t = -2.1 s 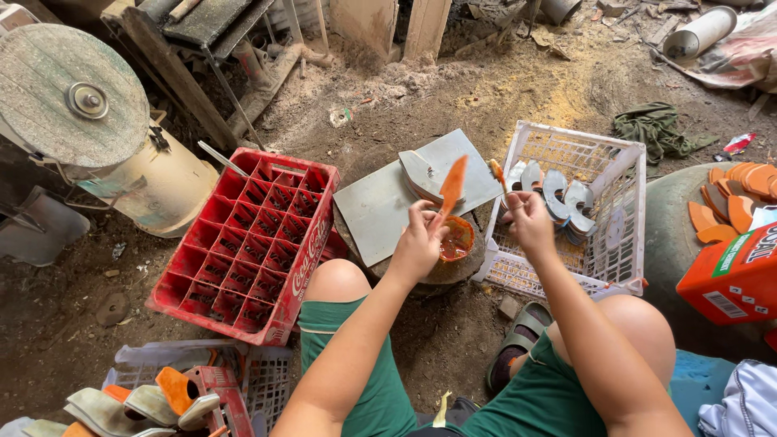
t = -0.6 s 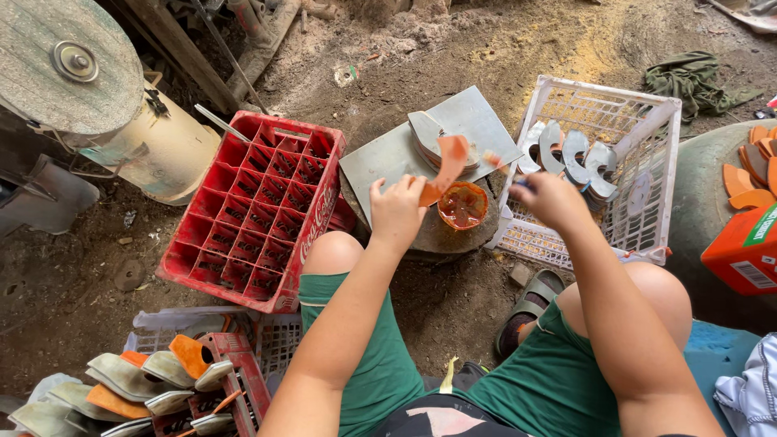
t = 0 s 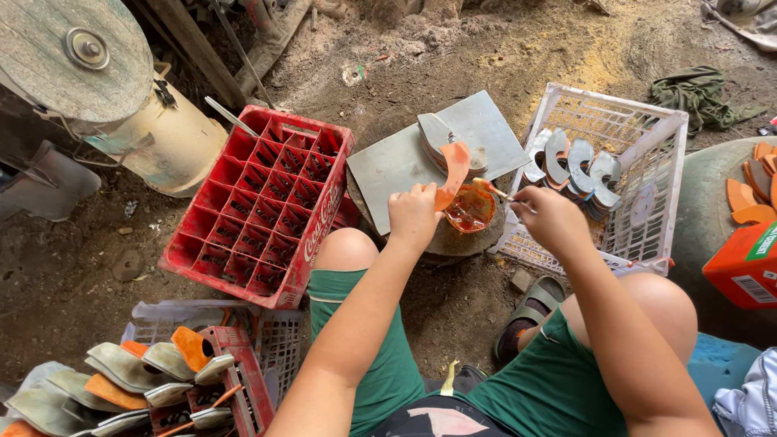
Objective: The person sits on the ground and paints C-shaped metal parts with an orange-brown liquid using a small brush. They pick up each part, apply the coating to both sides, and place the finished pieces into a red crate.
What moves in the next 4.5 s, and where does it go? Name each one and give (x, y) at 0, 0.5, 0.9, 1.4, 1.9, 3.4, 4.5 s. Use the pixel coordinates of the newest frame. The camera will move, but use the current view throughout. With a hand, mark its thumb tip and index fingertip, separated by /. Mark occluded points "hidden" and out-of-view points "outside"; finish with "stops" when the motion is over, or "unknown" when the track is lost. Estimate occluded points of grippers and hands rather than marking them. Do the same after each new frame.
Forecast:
orange-painted C-shaped metal part: (455, 172) (468, 171) (472, 172) (467, 194) (455, 183) (478, 198) (476, 207)
small blue-handled brush: (504, 195) (486, 208) (481, 210) (517, 184) (497, 205) (517, 184) (516, 193)
left hand: (442, 218)/(433, 190) (445, 211)/(444, 184) (443, 213)/(445, 184) (434, 227)/(441, 201) (422, 204)/(430, 191) (431, 212)/(447, 198) (426, 217)/(443, 208)
right hand: (511, 208)/(516, 203) (500, 211)/(503, 211) (501, 211)/(503, 207) (524, 195)/(529, 190) (501, 212)/(507, 211) (520, 199)/(521, 192) (526, 203)/(530, 196)

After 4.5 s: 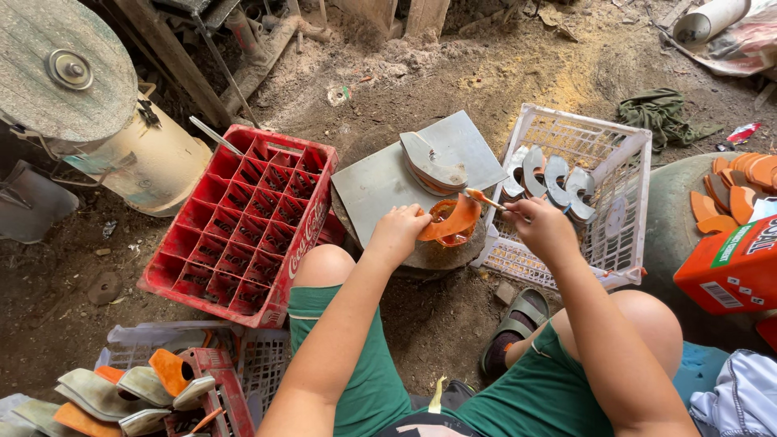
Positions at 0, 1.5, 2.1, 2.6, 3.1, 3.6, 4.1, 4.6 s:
orange-painted C-shaped metal part: (459, 220) (457, 219) (456, 218) (450, 216) (442, 199) (447, 199) (451, 213) (428, 219)
small blue-handled brush: (497, 205) (506, 193) (492, 210) (485, 216) (458, 225) (474, 209) (492, 208) (463, 223)
left hand: (411, 230)/(426, 221) (408, 234)/(427, 218) (410, 236)/(427, 218) (409, 234)/(423, 220) (414, 231)/(418, 215) (418, 235)/(423, 208) (415, 234)/(427, 215) (415, 223)/(444, 225)
right hand: (506, 215)/(510, 209) (510, 207)/(513, 202) (507, 217)/(510, 214) (497, 227)/(499, 219) (470, 231)/(472, 227) (475, 225)/(478, 221) (497, 214)/(501, 208) (470, 228)/(475, 226)

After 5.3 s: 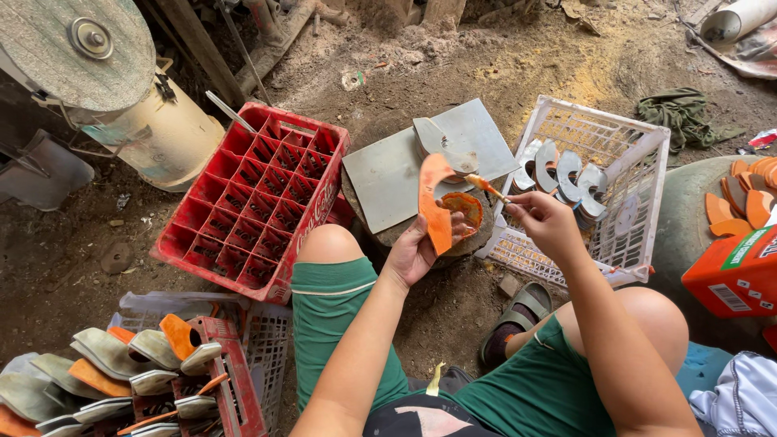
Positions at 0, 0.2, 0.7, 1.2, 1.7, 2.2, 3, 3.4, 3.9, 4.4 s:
orange-painted C-shaped metal part: (430, 202) (438, 206) (446, 212) (440, 213) (429, 205) (425, 206) (447, 211) (438, 202) (441, 207) (442, 208)
small blue-handled brush: (499, 195) (485, 208) (477, 213) (486, 203) (491, 196) (494, 196) (479, 204) (481, 197) (495, 182) (476, 201)
left hand: (420, 214)/(445, 208) (427, 216)/(454, 216) (431, 221)/(457, 221) (425, 221)/(450, 222) (418, 217)/(442, 217) (415, 216)/(437, 214) (437, 223)/(460, 221) (429, 219)/(449, 210) (430, 223)/(454, 219) (428, 222)/(455, 220)
right hand: (511, 209)/(510, 200) (489, 218)/(490, 206) (482, 216)/(485, 210) (496, 211)/(497, 204) (494, 209)/(497, 204) (501, 205)/(506, 202) (488, 210)/(488, 205) (488, 211)/(487, 205) (500, 198)/(502, 193) (487, 210)/(486, 202)

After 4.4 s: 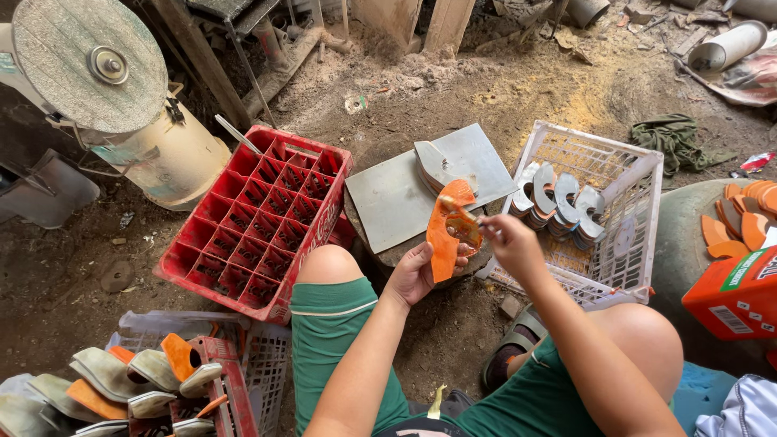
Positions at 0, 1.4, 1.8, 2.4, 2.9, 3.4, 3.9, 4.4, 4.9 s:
orange-painted C-shaped metal part: (439, 227) (434, 224) (438, 226) (434, 229) (436, 235) (330, 161) (269, 135) (262, 116) (293, 112)
small blue-handled brush: (474, 221) (499, 209) (490, 211) (482, 215) (500, 201) (485, 235) stops
left hand: (427, 241)/(453, 239) (424, 242)/(450, 237) (428, 246)/(452, 240) (421, 242)/(448, 241) (420, 245)/(444, 249) (303, 200)/(306, 170) (234, 142)/(236, 136) (231, 107)/(232, 102) (266, 111)/(268, 105)
right hand: (484, 229)/(483, 222) (502, 223)/(503, 215) (493, 224)/(495, 217) (496, 221)/(495, 218) (507, 215)/(510, 209) (496, 238)/(498, 229) (499, 242)/(501, 228) (482, 192)/(482, 176) (281, 68)/(284, 57)

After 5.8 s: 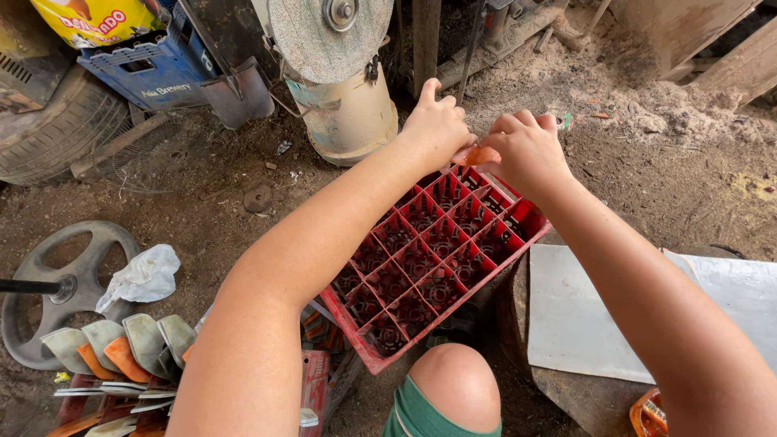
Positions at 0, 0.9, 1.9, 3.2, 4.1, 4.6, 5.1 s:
orange-painted C-shaped metal part: (478, 155) (506, 105) (465, 122) (472, 162) stops
bare gray C-shaped metal part: hidden hidden hidden hidden (655, 287) (586, 294) (587, 267)
rust-stained C-shaped metal part: (664, 318) (664, 318) (664, 318) (664, 318) (674, 304) (586, 300) outside
left hand: (444, 165)/(458, 149) (434, 98)/(434, 50) (469, 102)/(475, 100) (644, 266)/(652, 237) (591, 271)/(587, 260) (578, 269)/(578, 281) (585, 259)/(583, 258)
right hand: (480, 171)/(482, 149) (500, 143)/(502, 134) (453, 158)/(466, 138) (659, 317)/(687, 302) (660, 298)/(648, 297) (580, 307)/(585, 310) (619, 314)/(632, 298)

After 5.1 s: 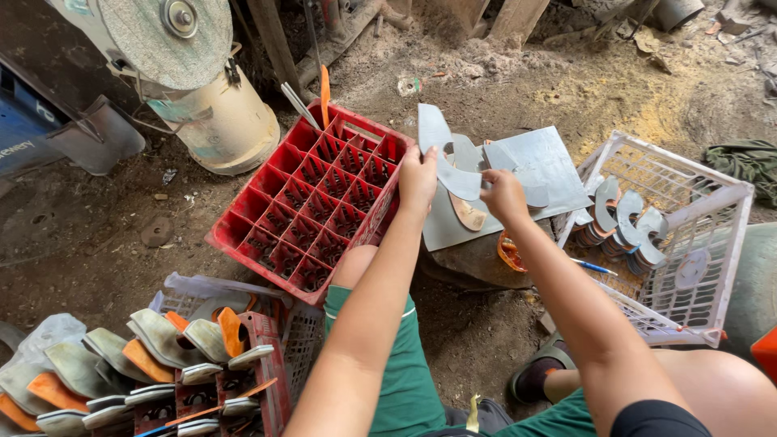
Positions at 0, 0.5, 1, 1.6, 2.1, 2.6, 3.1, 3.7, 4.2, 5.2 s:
small blue-handled brush: (580, 263) (580, 263) (580, 263) (580, 263) (580, 263) (541, 251) (552, 244) (551, 255) (660, 219) (610, 234)
bare gray C-shaped metal part: (442, 160) (470, 171) (550, 195) (560, 205) (530, 185) (521, 183) (512, 189) (512, 195) (508, 187) (513, 187)
left hand: (433, 150)/(435, 153) (466, 159)/(448, 141) (545, 227)/(546, 177) (523, 241)/(542, 207) (501, 225)/(504, 200) (493, 223)/(495, 195) (487, 225)/(488, 201) (487, 231)/(486, 210) (485, 226)/(482, 208) (487, 225)/(492, 200)
right hand: (476, 187)/(480, 174) (522, 177)/(516, 159) (591, 157)/(557, 163) (601, 160)/(575, 182) (587, 173)/(567, 182) (536, 264)/(538, 251) (544, 253)/(544, 249) (545, 258)/(534, 250) (629, 240)/(627, 224) (597, 253)/(595, 238)

